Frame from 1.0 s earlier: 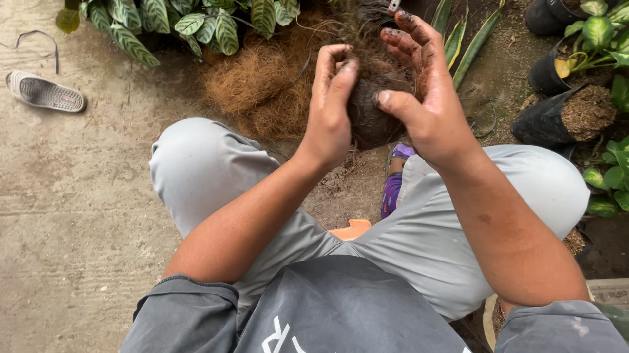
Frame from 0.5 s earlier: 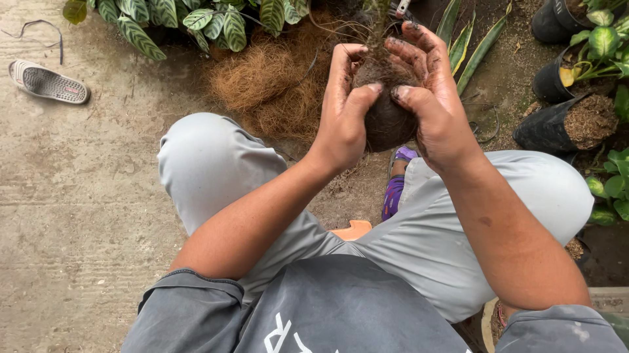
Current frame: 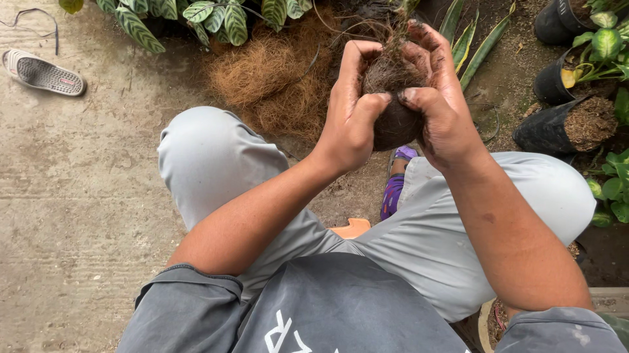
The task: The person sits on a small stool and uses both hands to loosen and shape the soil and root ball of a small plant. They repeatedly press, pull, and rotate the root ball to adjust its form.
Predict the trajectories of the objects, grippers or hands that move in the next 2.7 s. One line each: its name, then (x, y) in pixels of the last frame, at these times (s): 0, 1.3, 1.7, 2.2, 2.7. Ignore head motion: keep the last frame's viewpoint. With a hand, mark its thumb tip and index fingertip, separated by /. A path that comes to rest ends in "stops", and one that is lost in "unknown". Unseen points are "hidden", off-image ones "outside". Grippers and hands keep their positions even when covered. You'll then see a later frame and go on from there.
small plant with brown root ball: (395, 102) (383, 110) (381, 107) (372, 100) (380, 96)
left hand: (378, 99)/(377, 60) (376, 97)/(371, 63) (372, 93)/(368, 62) (356, 81)/(356, 52) (365, 77)/(359, 48)
right hand: (410, 99)/(412, 27) (399, 97)/(402, 38) (403, 100)/(408, 35) (411, 108)/(410, 33) (401, 117)/(418, 36)

